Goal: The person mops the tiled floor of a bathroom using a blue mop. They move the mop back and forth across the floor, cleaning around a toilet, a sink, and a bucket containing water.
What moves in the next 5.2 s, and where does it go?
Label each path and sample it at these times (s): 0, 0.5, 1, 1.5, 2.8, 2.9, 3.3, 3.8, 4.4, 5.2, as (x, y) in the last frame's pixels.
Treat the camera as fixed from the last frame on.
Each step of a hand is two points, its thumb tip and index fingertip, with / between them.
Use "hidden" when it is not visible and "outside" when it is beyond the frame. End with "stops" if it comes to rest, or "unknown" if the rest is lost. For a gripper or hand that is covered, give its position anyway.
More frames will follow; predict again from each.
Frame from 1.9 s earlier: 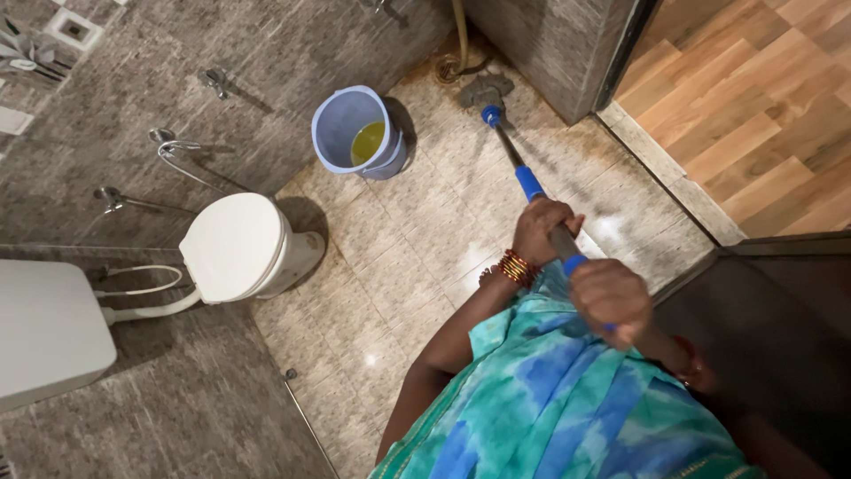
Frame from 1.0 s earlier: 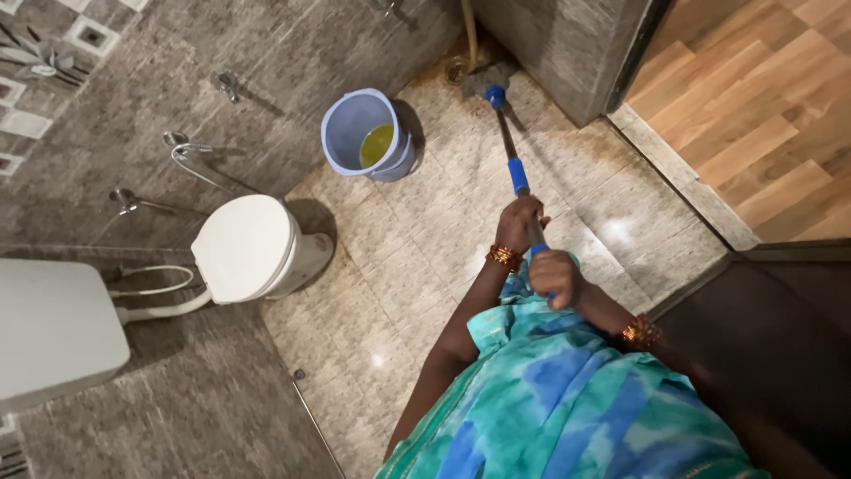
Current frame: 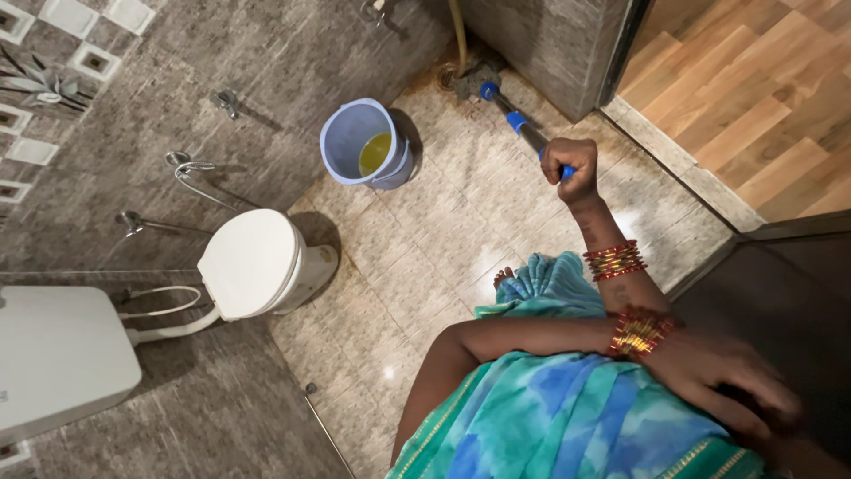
blue and steel mop: (517, 121) (514, 123) (513, 126) (532, 132) (506, 160) (510, 165) (523, 205) (505, 181) (531, 186) (507, 174)
left hand: (759, 435)/(772, 429) (752, 436)/(756, 429) (729, 424)/(734, 419) (561, 216)/(555, 186) (548, 218)/(536, 225) (558, 223)/(544, 233) (582, 272)/(561, 277) (542, 245)/(528, 252) (602, 256)/(582, 263) (541, 238)/(528, 246)
right hand: (546, 157)/(562, 177) (539, 162)/(555, 180) (540, 168)/(555, 185) (572, 212)/(594, 230) (520, 285)/(536, 275) (534, 305)/(547, 289) (565, 348)/(559, 347) (522, 314)/(525, 301) (586, 337)/(600, 331) (516, 308)/(522, 295)

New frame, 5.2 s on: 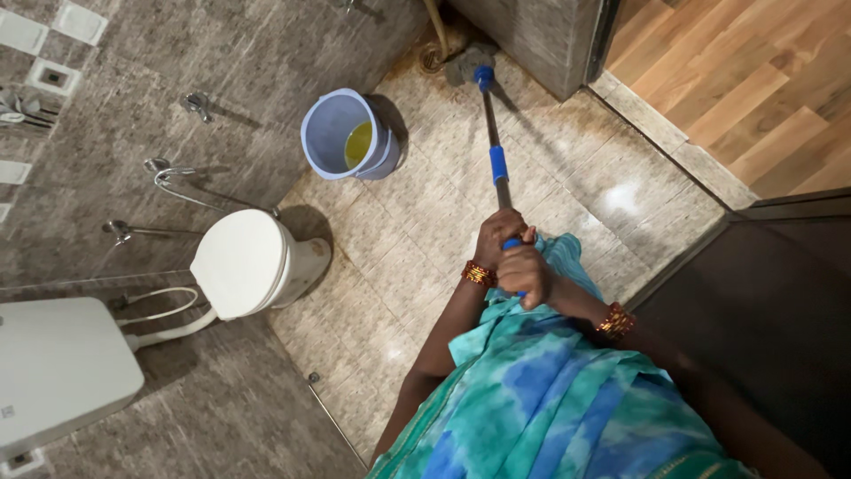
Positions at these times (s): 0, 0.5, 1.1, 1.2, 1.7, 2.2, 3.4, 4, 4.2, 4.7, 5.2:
blue and steel mop: (499, 165) (498, 165) (516, 190) (519, 195) (505, 199) (482, 161) (508, 177) (504, 156) (511, 160) (527, 190) (501, 152)
left hand: (536, 229)/(522, 237) (532, 230)/(522, 237) (580, 263)/(560, 271) (584, 272)/(565, 279) (560, 263)/(538, 270) (521, 215)/(510, 223) (567, 234)/(551, 242) (556, 207)/(544, 212) (583, 210)/(568, 218) (603, 244)/(583, 255) (548, 211)/(536, 214)
right hand: (511, 301)/(517, 288) (512, 304)/(516, 288) (566, 353)/(561, 345) (576, 365)/(570, 355) (547, 346)/(539, 336) (503, 282)/(506, 273) (564, 304)/(558, 294) (531, 260)/(549, 260) (561, 266)/(578, 270) (604, 325)/(600, 317) (535, 271)/(541, 260)

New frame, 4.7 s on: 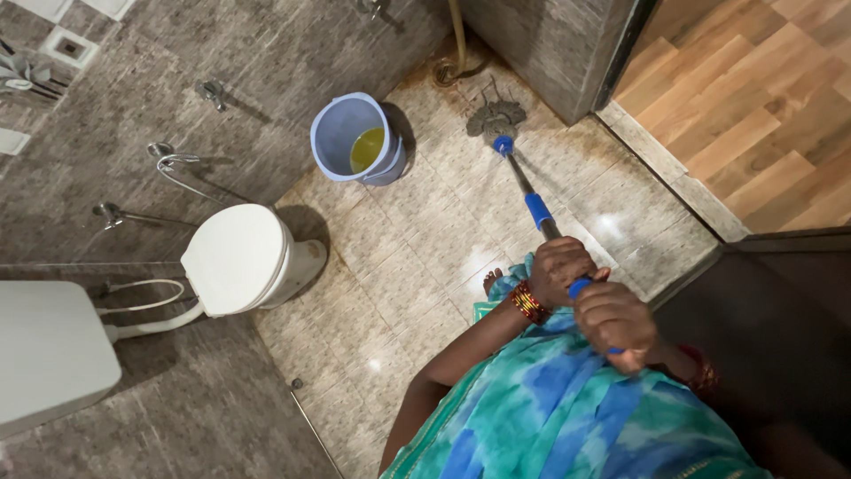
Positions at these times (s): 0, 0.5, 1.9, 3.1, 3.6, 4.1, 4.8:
blue and steel mop: (537, 209) (506, 170) (514, 178) (520, 213) (508, 181) (543, 214) (498, 188)
left hand: (608, 267)/(587, 276) (549, 231)/(537, 233) (557, 234)/(545, 240) (598, 267)/(573, 275) (565, 229)/(553, 234) (655, 280)/(623, 282) (561, 232)/(550, 239)
right hand: (617, 348)/(609, 339) (535, 289)/(542, 279) (542, 296)/(549, 288) (610, 345)/(604, 336) (549, 274)/(564, 277) (663, 353)/(679, 358) (549, 279)/(567, 287)

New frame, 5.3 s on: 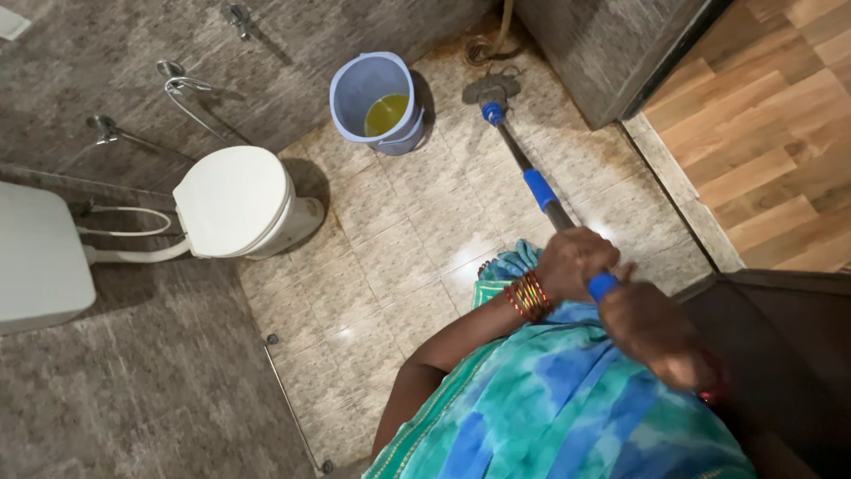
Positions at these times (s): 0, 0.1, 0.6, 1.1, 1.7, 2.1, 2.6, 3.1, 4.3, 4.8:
blue and steel mop: (540, 189) (549, 206) (545, 209) (533, 181) (533, 201) (504, 175) (544, 183) (575, 232) (565, 191) (560, 251)
left hand: (625, 271)/(603, 269) (631, 304)/(623, 290) (612, 282)/(593, 263) (586, 239)/(569, 232) (612, 257)/(583, 250) (561, 225)/(544, 219) (614, 232)/(595, 229) (673, 294)/(642, 282) (679, 225)/(656, 225) (691, 271)/(664, 272)
right hand: (635, 347)/(640, 353) (688, 401)/(672, 385) (649, 365)/(637, 354) (594, 308)/(601, 301) (654, 376)/(647, 350) (565, 303)/(570, 294) (636, 305)/(638, 299) (765, 395)/(768, 387) (736, 333)/(752, 325) (794, 356)/(778, 340)

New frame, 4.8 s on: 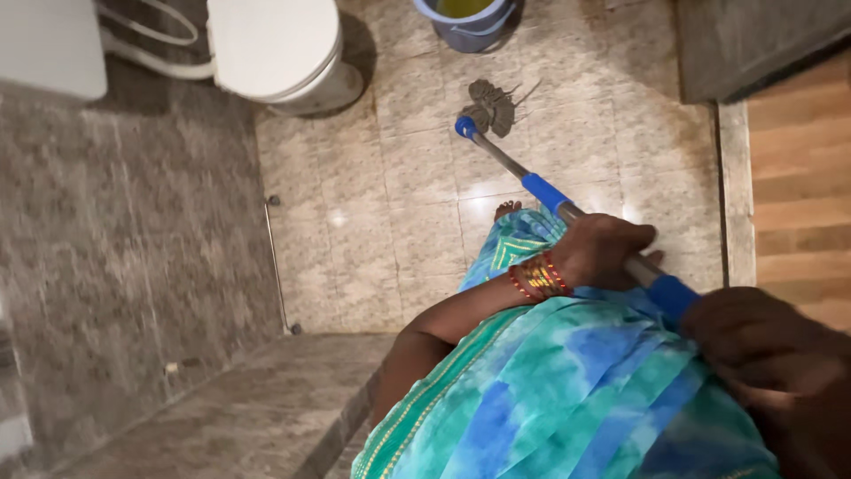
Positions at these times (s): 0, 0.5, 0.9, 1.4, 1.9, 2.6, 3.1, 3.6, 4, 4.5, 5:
blue and steel mop: (545, 194) (473, 143) (446, 107) (488, 120) (483, 111) (527, 130) (601, 156) (587, 160) (542, 134) (546, 108) (528, 115)
left hand: (657, 262)/(631, 254) (543, 180)/(528, 181) (516, 150)/(510, 148) (603, 160)/(582, 167) (589, 157)/(576, 157) (580, 228)/(583, 215) (637, 275)/(643, 259) (569, 308)/(565, 297) (553, 315)/(547, 305) (559, 327)/(553, 319) (550, 283)/(540, 273)
right hand: (710, 364)/(704, 346) (560, 237)/(577, 242) (534, 191)/(547, 193) (655, 230)/(647, 228) (597, 237)/(617, 238) (740, 279)/(767, 280) (816, 305)/(824, 298) (766, 266)/(757, 271) (749, 257)/(736, 255) (797, 256)/(785, 243) (731, 213)/(730, 203)

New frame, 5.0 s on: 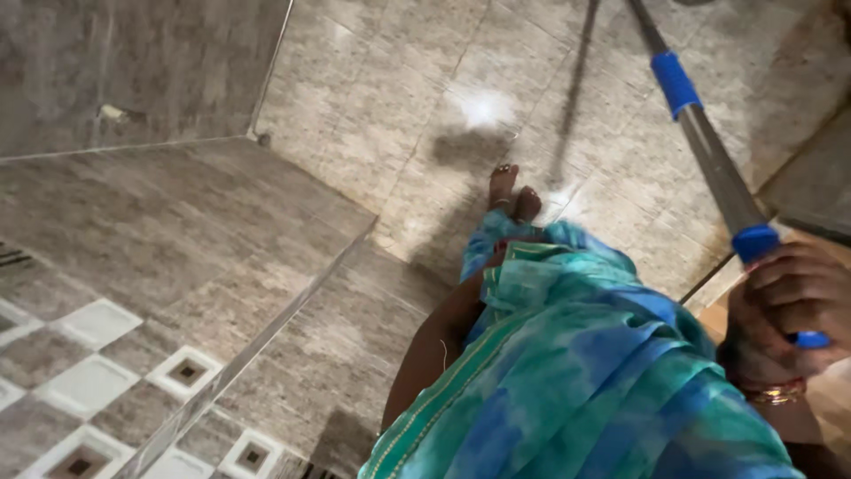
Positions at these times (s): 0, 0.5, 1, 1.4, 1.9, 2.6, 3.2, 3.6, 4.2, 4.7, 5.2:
blue and steel mop: (675, 85) (657, 105) (612, 122) (582, 20) (578, 26) (571, 53) (576, 68) (509, 139) (431, 64) (494, 54) (505, 71)
left hand: (509, 245)/(505, 230) (669, 242)/(715, 175) (656, 268)/(672, 257) (615, 140)/(611, 130) (621, 161)/(617, 152) (618, 130)/(605, 125) (642, 133)/(627, 131) (599, 182)/(580, 183) (483, 99)/(479, 91) (599, 103)/(571, 104) (586, 118)/(558, 126)
right hand: (774, 334)/(772, 321) (784, 402)/(769, 383) (679, 356)/(673, 344) (586, 175)/(589, 183) (614, 197)/(616, 207) (647, 238)/(626, 234) (727, 267)/(685, 254) (668, 306)/(675, 291) (546, 187)/(536, 173) (715, 220)/(679, 223) (628, 246)/(639, 244)

